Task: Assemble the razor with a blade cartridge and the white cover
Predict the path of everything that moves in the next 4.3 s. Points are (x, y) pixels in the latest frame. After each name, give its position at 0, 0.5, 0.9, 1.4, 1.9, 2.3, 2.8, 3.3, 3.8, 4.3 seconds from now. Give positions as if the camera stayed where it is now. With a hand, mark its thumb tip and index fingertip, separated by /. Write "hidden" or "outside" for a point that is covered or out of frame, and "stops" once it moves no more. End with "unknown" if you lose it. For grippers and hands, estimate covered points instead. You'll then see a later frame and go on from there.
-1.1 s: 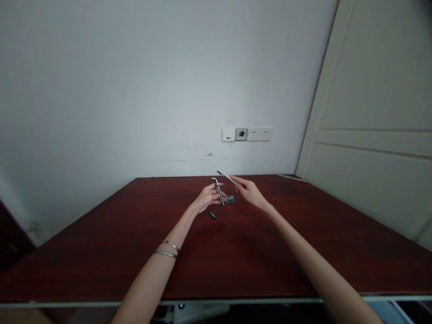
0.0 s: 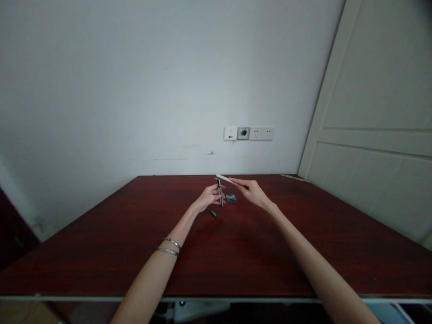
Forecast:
white toothbrush: (234, 183) (234, 184) (236, 184) (240, 183) (236, 178) (237, 177) (237, 178) (238, 175) (235, 180) (234, 180)
right hand: (236, 186)/(229, 179) (237, 187)/(230, 180) (238, 187)/(232, 180) (240, 184)/(237, 181) (234, 179)/(237, 183) (235, 177)/(238, 182) (235, 178)/(237, 183) (238, 175)/(235, 176) (235, 182)/(229, 178) (234, 182)/(228, 179)

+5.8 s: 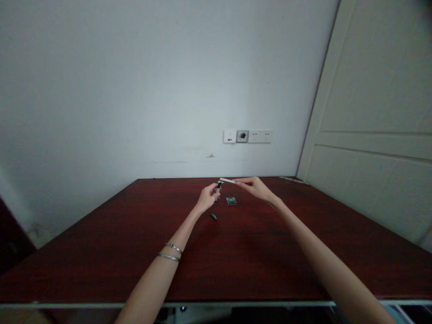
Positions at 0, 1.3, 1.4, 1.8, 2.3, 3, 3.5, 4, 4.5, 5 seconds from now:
white toothbrush: (238, 183) (239, 177) (240, 177) (235, 186) (235, 186) (231, 185) (240, 182) (241, 184) (227, 202) (229, 196)
right hand: (238, 184)/(233, 181) (239, 179)/(235, 176) (241, 178)/(237, 174) (236, 187)/(229, 181) (236, 188)/(230, 182) (233, 188)/(228, 181) (241, 184)/(235, 177) (242, 186)/(238, 179) (227, 200)/(223, 201) (226, 196)/(223, 199)

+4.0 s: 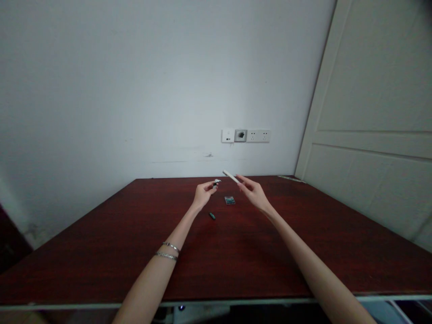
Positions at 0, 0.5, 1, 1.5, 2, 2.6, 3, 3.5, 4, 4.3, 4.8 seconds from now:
white toothbrush: (238, 183) (225, 201) (226, 195) (223, 193) (223, 198) (236, 178) (231, 178) (231, 178) (235, 178) stops
left hand: (217, 190)/(218, 183) (219, 190)/(220, 184) (220, 191)/(219, 185) (220, 192)/(220, 185) (222, 194)/(222, 189) (221, 192)/(219, 188) (223, 193)/(222, 191) (222, 193)/(222, 190) (222, 193)/(222, 187) stops
right hand: (240, 185)/(236, 178) (225, 199)/(221, 200) (224, 195)/(221, 198) (221, 194)/(220, 198) (222, 194)/(220, 199) (235, 178)/(230, 181) (227, 176)/(233, 183) (228, 176)/(235, 183) (234, 176)/(239, 185) stops

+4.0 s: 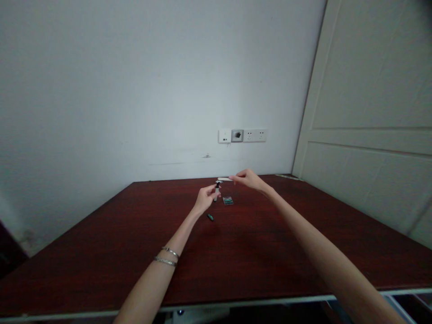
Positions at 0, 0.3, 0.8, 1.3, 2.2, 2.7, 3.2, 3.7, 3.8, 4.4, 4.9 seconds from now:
white toothbrush: (233, 179) (232, 180) (233, 178) (234, 176) (233, 193) (235, 196) (235, 206) (233, 214) stops
right hand: (231, 177)/(237, 186) (230, 178)/(237, 187) (230, 176)/(238, 185) (231, 176)/(237, 185) (230, 194)/(228, 190) (232, 197)/(232, 197) (233, 206)/(230, 204) (230, 214)/(226, 213) (230, 215)/(226, 214) (231, 196)/(228, 196) (228, 200)/(228, 201)

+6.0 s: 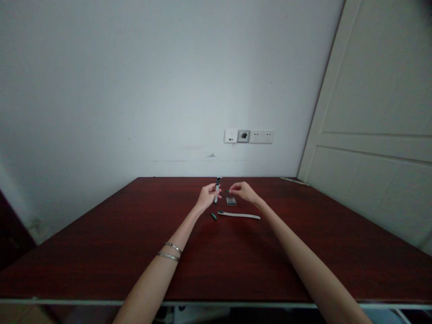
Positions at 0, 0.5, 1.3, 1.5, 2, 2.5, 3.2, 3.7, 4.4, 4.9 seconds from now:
green and black blade cartridge: (228, 192) (224, 194) (222, 190) (222, 188) (225, 186) (228, 181) (224, 183) stops
left hand: (221, 191)/(221, 186) (223, 193)/(222, 188) (220, 190)/(219, 185) (220, 189)/(219, 185) (219, 187)/(216, 184) (219, 189)/(217, 186) (220, 201)/(219, 197) (224, 201)/(221, 199) (225, 202)/(222, 200) (226, 202)/(223, 202)
right hand: (230, 191)/(229, 192) (227, 193)/(226, 194) (227, 194)/(222, 191) (227, 192)/(222, 190) (230, 186)/(228, 188) (232, 180)/(230, 181) (228, 182)/(227, 183) (227, 182)/(225, 184) stops

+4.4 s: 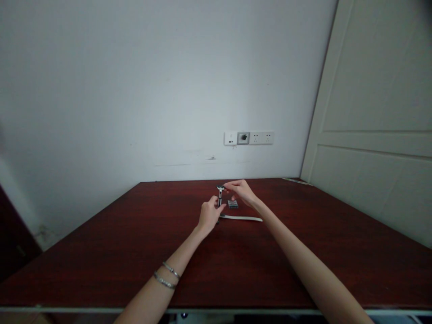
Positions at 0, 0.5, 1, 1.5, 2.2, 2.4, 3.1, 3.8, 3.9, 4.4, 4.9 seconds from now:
gray and black razor handle: (220, 198) (220, 198) (220, 199) (219, 199) (212, 193) (212, 192) (217, 195) (217, 202) stops
green and black blade cartridge: (223, 186) (223, 187) (222, 187) (221, 187) (214, 180) (212, 177) (217, 184) (215, 195) stops
left hand: (225, 205)/(222, 204) (226, 206)/(223, 206) (226, 204)/(224, 204) (225, 203)/(224, 199) (216, 192)/(218, 193) (217, 189)/(219, 192) (213, 190)/(213, 199) (209, 208)/(208, 206) (212, 215)/(211, 208) (220, 227)/(218, 212) (217, 222)/(218, 209)
right hand: (225, 186)/(223, 189) (225, 188)/(223, 189) (224, 187)/(222, 190) (225, 187)/(223, 191) (228, 190)/(229, 196) (218, 202)/(222, 207) (216, 201)/(221, 205) unknown

